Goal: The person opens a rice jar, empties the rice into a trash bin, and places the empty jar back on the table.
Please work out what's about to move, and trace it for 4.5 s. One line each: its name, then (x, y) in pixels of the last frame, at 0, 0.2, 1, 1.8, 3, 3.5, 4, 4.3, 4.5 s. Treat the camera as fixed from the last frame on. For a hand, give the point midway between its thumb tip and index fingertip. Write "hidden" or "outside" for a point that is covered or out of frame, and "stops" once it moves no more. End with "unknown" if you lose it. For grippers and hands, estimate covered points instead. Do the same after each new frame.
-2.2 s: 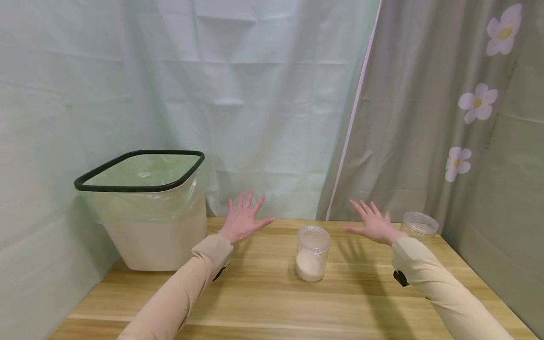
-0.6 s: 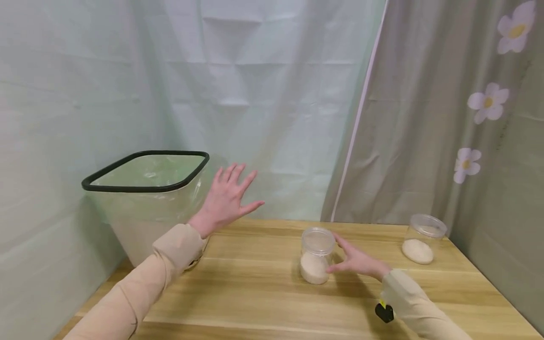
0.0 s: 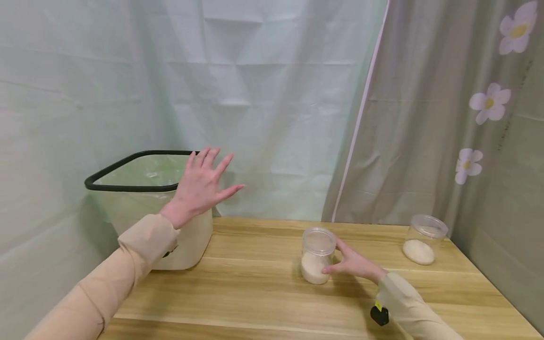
white trash bin with black rim and green liner: (158, 208) (158, 208) (158, 208) (161, 208) (161, 209) (166, 207) (180, 205) (186, 206) (190, 207)
clear plastic rice jar: (317, 260) (317, 260) (318, 259) (317, 259) (319, 257) (322, 254) (325, 253) (328, 254) (331, 253)
clear round jar lid: (320, 239) (319, 239) (320, 238) (319, 238) (320, 235) (322, 233) (323, 233) (326, 233) (329, 232)
left hand: (227, 172) (216, 171) (164, 167) (126, 178) (117, 187) (124, 185) (145, 185) (153, 185) (156, 185)

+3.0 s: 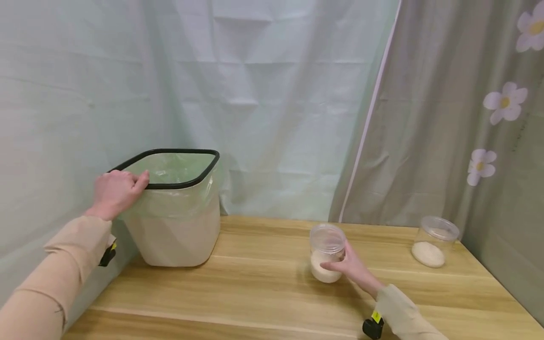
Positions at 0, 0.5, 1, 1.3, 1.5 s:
white trash bin with black rim and green liner: (170, 207) (175, 204) (189, 203) (195, 204) (198, 205)
clear plastic rice jar: (326, 257) (329, 255) (333, 254) (336, 255) (338, 253)
left hand: (127, 184) (135, 183) (154, 182) (162, 183) (166, 183)

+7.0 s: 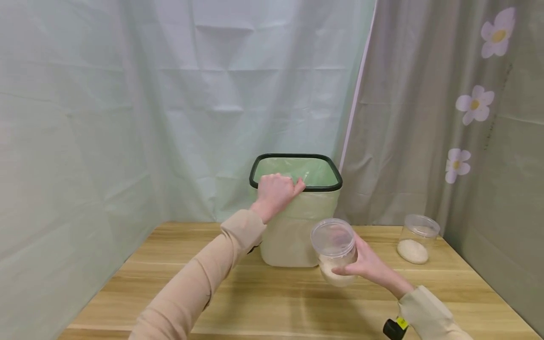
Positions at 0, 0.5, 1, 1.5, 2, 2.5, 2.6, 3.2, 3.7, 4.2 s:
clear plastic rice jar: (336, 257) (337, 257) (336, 257) (335, 254) (332, 252) (329, 250) (327, 250) (325, 251) (324, 248) (321, 246)
clear round jar lid: (333, 236) (334, 236) (334, 235) (331, 233) (329, 231) (326, 231) (324, 231) (320, 231) (317, 228) (314, 224)
left hand: (282, 188) (286, 187) (287, 185) (289, 198) (299, 224) (305, 231) (307, 232) (307, 233) (303, 231) (302, 229)
right hand: (323, 249) (325, 250) (325, 248) (321, 246) (320, 245) (316, 245) (316, 245) (312, 244) (310, 241) (308, 237)

